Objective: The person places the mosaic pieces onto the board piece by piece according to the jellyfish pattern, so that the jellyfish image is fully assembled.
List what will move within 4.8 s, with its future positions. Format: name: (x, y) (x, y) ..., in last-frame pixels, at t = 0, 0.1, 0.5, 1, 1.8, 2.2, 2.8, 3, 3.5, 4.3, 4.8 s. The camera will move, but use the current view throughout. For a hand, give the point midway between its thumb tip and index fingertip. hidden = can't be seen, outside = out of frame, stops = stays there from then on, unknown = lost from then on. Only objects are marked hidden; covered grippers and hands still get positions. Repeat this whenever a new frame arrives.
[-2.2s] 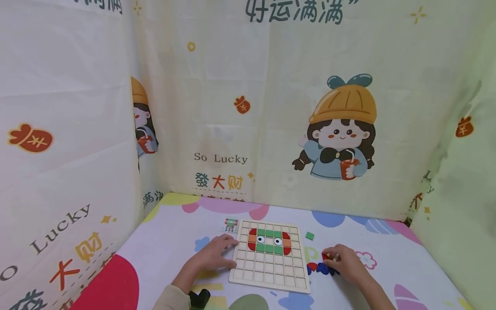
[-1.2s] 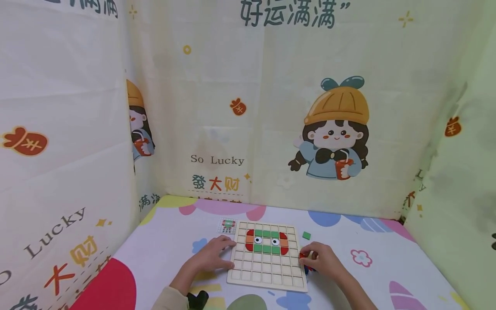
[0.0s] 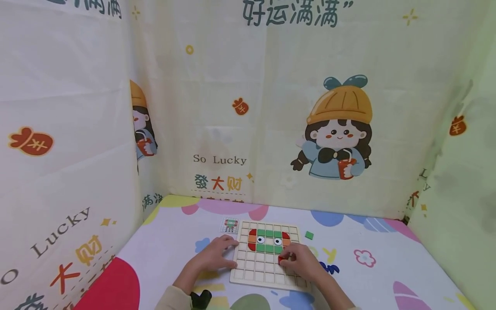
green square mosaic piece: (309, 235) (309, 235) (309, 235) (309, 235) (309, 235) (309, 235) (305, 239) (299, 240) (281, 249) (270, 256) (269, 256)
right hand: (278, 264) (278, 263) (275, 262) (281, 259) (312, 243) (311, 240) (308, 243) (301, 244) (283, 253) (270, 261) (270, 261)

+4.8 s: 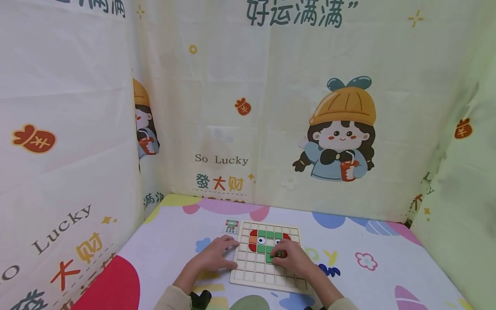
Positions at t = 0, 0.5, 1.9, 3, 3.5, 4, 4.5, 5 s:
red quarter-circle mosaic piece: hidden hidden (312, 265) (280, 259) (266, 258) (260, 258) stops
right hand: (270, 262) (274, 260) (313, 272) (280, 265) (268, 263) (260, 264) (265, 260) (293, 261)

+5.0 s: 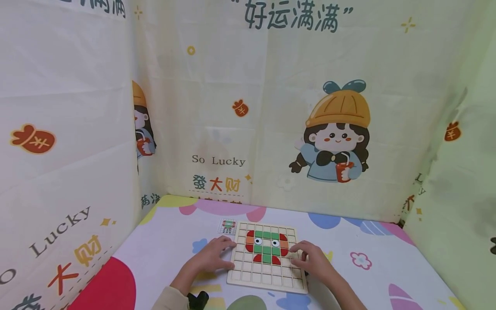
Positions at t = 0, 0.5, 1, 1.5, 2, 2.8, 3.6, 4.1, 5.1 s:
blue semicircle mosaic piece: hidden (328, 272) (329, 271) (326, 268) (325, 266) (285, 269) (277, 268) stops
right hand: (291, 260) (326, 270) (331, 276) (327, 275) (325, 273) (284, 276) (275, 275) (285, 269) (320, 271)

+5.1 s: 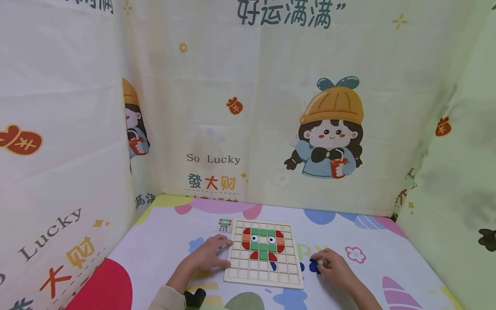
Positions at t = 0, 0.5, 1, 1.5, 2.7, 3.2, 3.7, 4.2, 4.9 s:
blue semicircle mosaic piece: (313, 260) (310, 260) (307, 256) (307, 257) (283, 268) (276, 275) stops
right hand: (315, 267) (311, 265) (308, 261) (307, 261) (283, 274) (274, 282) (274, 283) (284, 272) (304, 269)

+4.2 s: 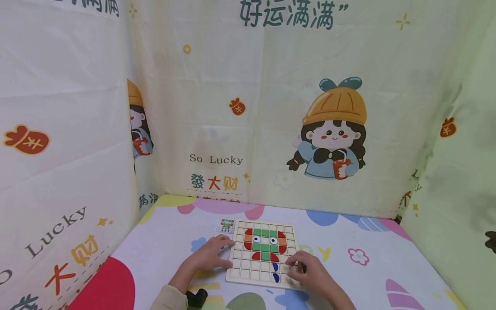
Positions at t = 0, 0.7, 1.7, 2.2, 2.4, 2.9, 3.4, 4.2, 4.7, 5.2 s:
blue semicircle mosaic piece: hidden hidden (311, 270) (309, 267) (309, 268) (306, 266) (287, 267) (269, 267) stops
right hand: (286, 273) (306, 269) (311, 273) (309, 273) (309, 273) (305, 273) (284, 272) (265, 272) (263, 270) (274, 267)

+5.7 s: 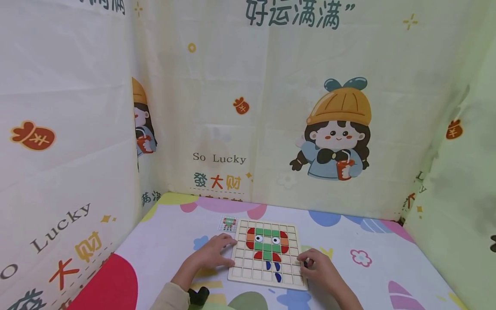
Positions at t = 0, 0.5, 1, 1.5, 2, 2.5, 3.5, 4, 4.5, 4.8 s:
blue semicircle mosaic piece: (305, 263) (306, 264) (306, 263) (307, 263) (297, 264) (281, 268) (269, 274) stops
right hand: (299, 269) (305, 269) (305, 269) (307, 269) (295, 270) (279, 273) (266, 280) (276, 276) (304, 275) (316, 277)

